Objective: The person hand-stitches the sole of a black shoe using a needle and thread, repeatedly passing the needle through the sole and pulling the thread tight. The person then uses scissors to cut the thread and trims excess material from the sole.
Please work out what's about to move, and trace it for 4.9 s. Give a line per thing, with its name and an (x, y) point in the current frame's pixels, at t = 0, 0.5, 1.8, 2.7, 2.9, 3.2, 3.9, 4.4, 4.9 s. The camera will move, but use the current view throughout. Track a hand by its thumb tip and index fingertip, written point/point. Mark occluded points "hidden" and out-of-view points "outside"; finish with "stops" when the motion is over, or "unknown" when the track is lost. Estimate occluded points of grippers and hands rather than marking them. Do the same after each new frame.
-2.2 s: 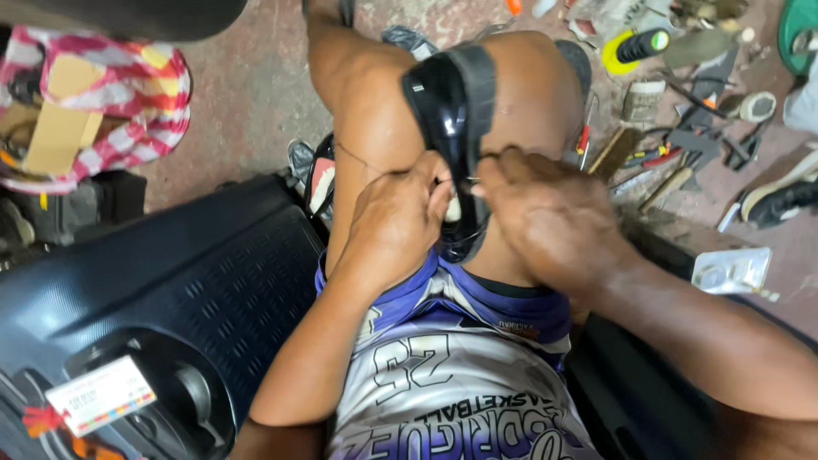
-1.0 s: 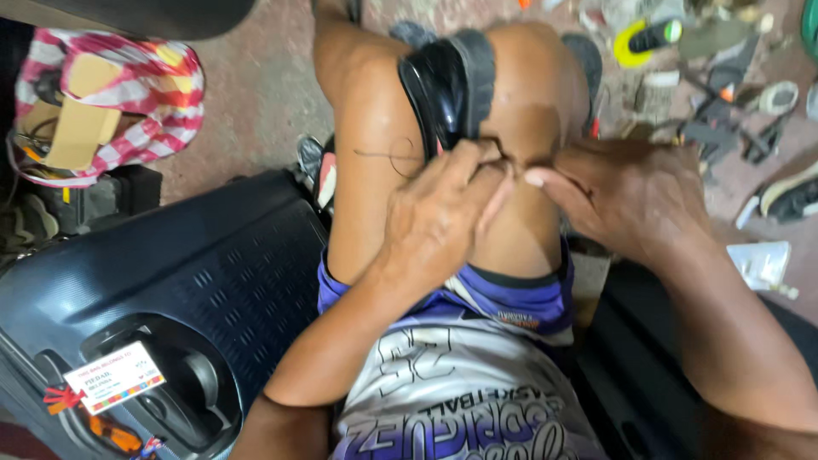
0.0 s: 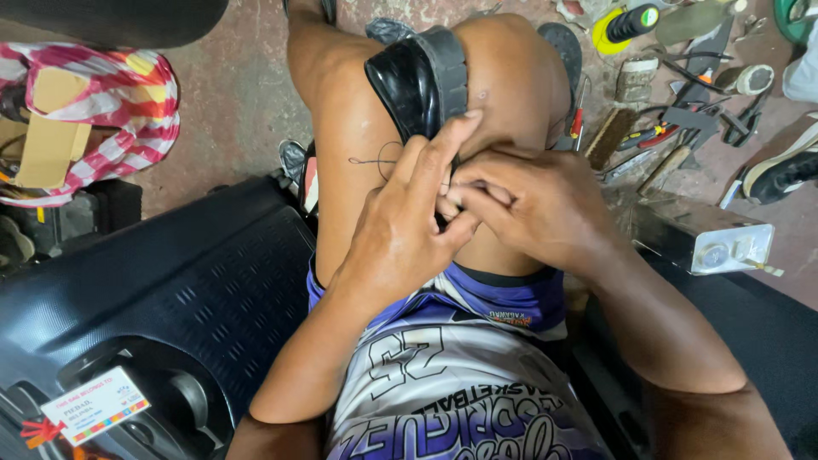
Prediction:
glossy black shoe: (427, 125) (417, 127) (427, 139) (430, 138) (436, 137) (430, 143) (442, 145) (420, 150) (434, 151)
brass-handled stitching awl: (486, 192) hidden (485, 192) (493, 197) (522, 191) (558, 165) (549, 182) (543, 192) (513, 211)
length of black thread: (445, 181) hidden (368, 186) (414, 170) (485, 197) (496, 178) (486, 191) (500, 158) (514, 124)
left hand: (479, 216)/(471, 115) (470, 217)/(450, 117) (279, 153)/(259, 186) (399, 175)/(383, 191) (396, 197)/(404, 182) (432, 186)/(406, 193) (424, 175)/(380, 206) (434, 180)/(406, 197) (437, 177)/(402, 204)

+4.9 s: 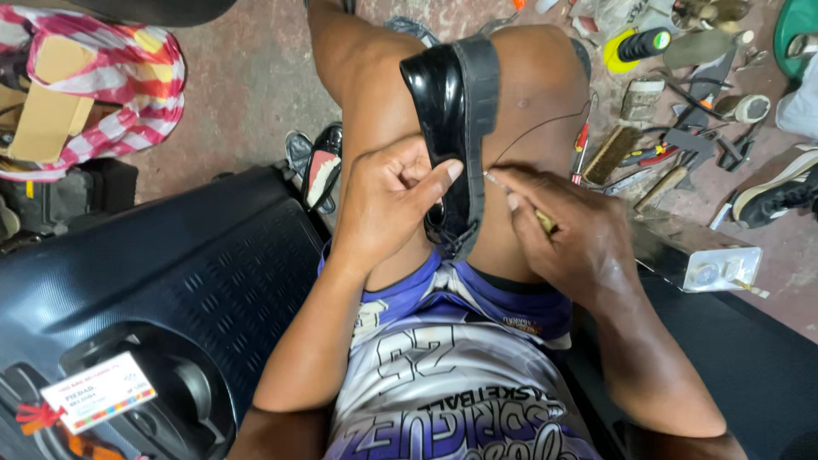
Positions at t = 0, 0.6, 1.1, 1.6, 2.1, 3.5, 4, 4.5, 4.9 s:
brass-handled stitching awl: (530, 208) (513, 202) (486, 179) (483, 168) (489, 181) (523, 177) (530, 171) (524, 178) (493, 166)
length of black thread: (534, 126) (534, 126) (534, 126) (534, 126) (534, 126) (527, 128) (421, 177) (400, 146) (400, 142)
left hand: (457, 169)/(419, 194) (455, 169)/(442, 185) (460, 169)/(433, 181) (463, 170)/(434, 183) (452, 169)/(432, 185) (399, 178)/(394, 163) (388, 158)/(410, 167) (451, 166)/(457, 160) (454, 169)/(448, 180)
right hand: (517, 201)/(501, 171) (503, 199)/(483, 168) (505, 200)/(489, 176) (503, 198)/(499, 186) (502, 187)/(488, 167) (504, 180)/(512, 170) (503, 175)/(513, 167) (498, 177)/(508, 165) (501, 182)/(506, 167)

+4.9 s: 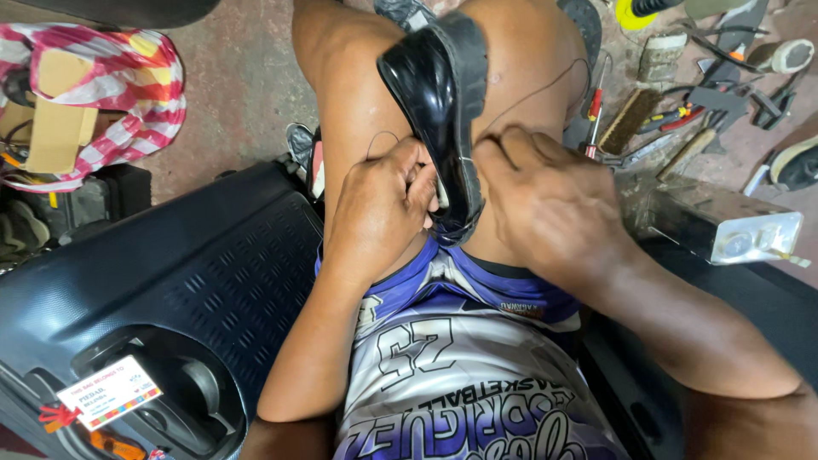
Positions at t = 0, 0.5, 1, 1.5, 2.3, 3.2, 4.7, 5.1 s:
glossy black shoe: (445, 125) (450, 129) (439, 126) (433, 119) (449, 111) (428, 110) (440, 126) (451, 132)
brass-handled stitching awl: (476, 161) (489, 159) (534, 142) (556, 177) (571, 190) (525, 181) (517, 184) (511, 183)
length of black thread: (383, 138) (385, 138) (497, 136) (500, 159) (503, 149) (461, 174) hidden (376, 168)
left hand: (434, 166)/(430, 178) (440, 167)/(437, 169) (410, 147)/(416, 137) (495, 195)/(481, 160) (449, 179)/(449, 129) (485, 212)/(488, 125) (442, 183)/(434, 176) (309, 155)/(300, 193)
right hand: (485, 177)/(490, 161) (470, 171)/(526, 169) (511, 143)/(567, 150) (524, 169)/(574, 176) (533, 201)/(535, 197) (487, 190)/(491, 173) (459, 200)/(490, 147) (450, 201)/(476, 148)

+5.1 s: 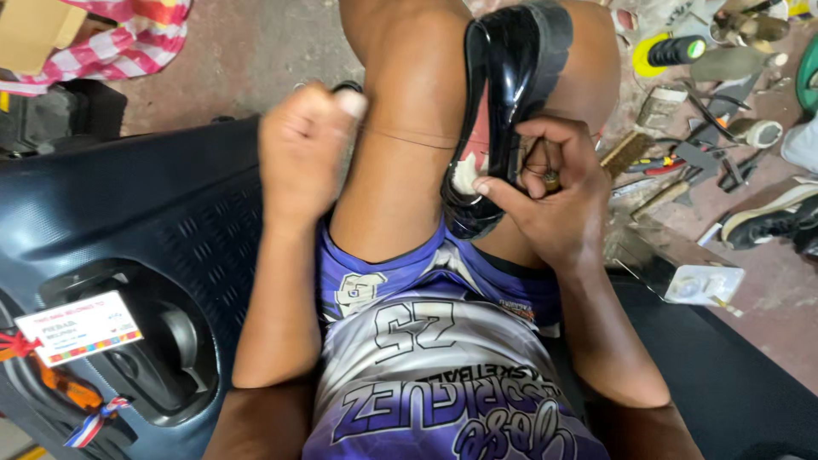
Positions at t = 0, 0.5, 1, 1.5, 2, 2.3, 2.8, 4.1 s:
brass-handled stitching awl: (548, 178) (541, 180) (532, 165) (572, 187) (556, 194) (641, 171) hidden (533, 174)
length of black thread: (406, 138) (394, 124) (411, 130) (534, 156) (524, 189) (554, 164) (537, 179) (567, 141)
left hand: (354, 102)/(333, 140) (471, 167)/(461, 155) (356, 90)/(335, 99) (480, 155)/(450, 159) (443, 150)/(447, 147) (484, 158)/(459, 155) (484, 159)/(447, 163) (485, 153)/(460, 163)
right hand: (481, 184)/(523, 136) (473, 187)/(517, 135) (474, 179)/(520, 134) (504, 212)/(557, 128) (521, 191)/(531, 178) (617, 168)/(605, 176) (564, 144)/(565, 170) (545, 182)/(526, 146)

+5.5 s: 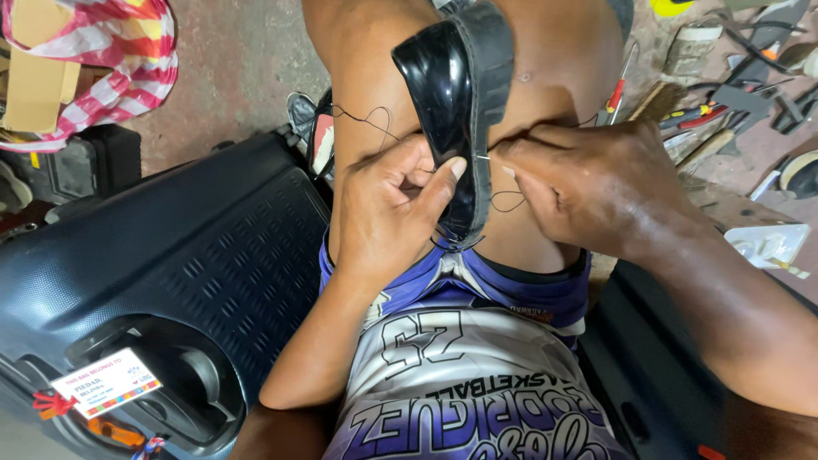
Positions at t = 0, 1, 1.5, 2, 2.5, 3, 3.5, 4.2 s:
glossy black shoe: (459, 121) (465, 124) (474, 120) (481, 122) (470, 121) (470, 125) (473, 119) (469, 127)
brass-handled stitching awl: (504, 167) (542, 134) (549, 147) (553, 158) (544, 162) (507, 156) (498, 151) (580, 134)
length of black thread: (506, 199) (367, 120) (395, 152) (368, 142) (356, 136) (354, 134) (351, 134) (535, 144)
left hand: (457, 164)/(437, 178) (437, 163)/(434, 140) (351, 126)/(346, 135) (457, 172)/(448, 154) (435, 134)/(443, 125) (453, 147)/(460, 119) (459, 149)/(454, 139) (441, 128)/(447, 111)
right hand: (522, 166)/(502, 155) (518, 141)/(524, 125) (518, 146)/(525, 136) (522, 151)/(527, 140) (512, 157)/(526, 152) (497, 157)/(523, 158) (503, 166)/(522, 149) (570, 136)/(614, 144)

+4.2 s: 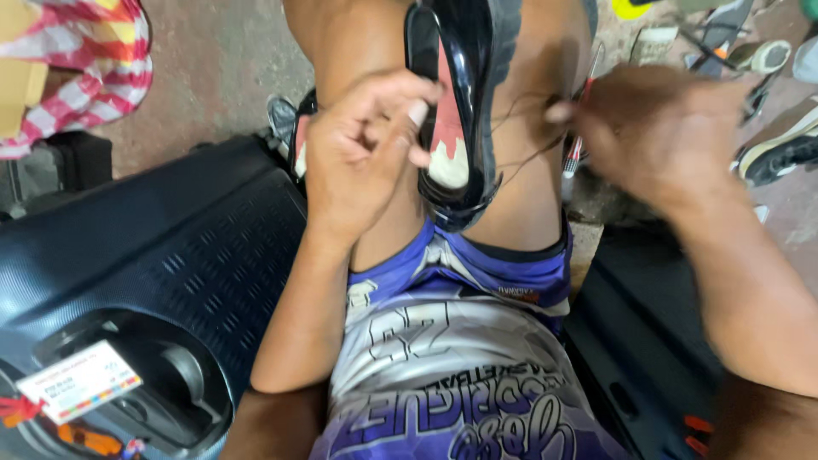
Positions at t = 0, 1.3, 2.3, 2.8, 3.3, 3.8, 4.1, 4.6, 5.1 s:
glossy black shoe: (460, 105) (459, 84) (476, 96) (464, 99) (450, 88) (439, 60) (410, 81) (433, 71) (416, 84)
brass-handled stitching awl: (567, 115) (549, 170) (535, 156) (528, 150) (510, 150) (495, 120) (497, 131) (485, 136) (539, 137)
length of black thread: (524, 128) (374, 132) (543, 103) (357, 108) (374, 104) (372, 78) (363, 82) (567, 85) (587, 94)
left hand: (432, 107)/(438, 89) (499, 181)/(510, 79) (456, 165)/(458, 103) (416, 147)/(370, 179) (406, 130)/(401, 105) (428, 125)/(408, 137) (422, 126)/(406, 138) (415, 133)/(404, 130) (435, 132)/(423, 113)
right hand: (558, 116)/(601, 124) (506, 182)/(513, 168) (555, 152)/(545, 119) (458, 175)/(502, 105) (451, 173)/(486, 95) (460, 169)/(497, 70) (475, 190)/(526, 68) (472, 168)/(490, 129) (523, 136)/(500, 149)

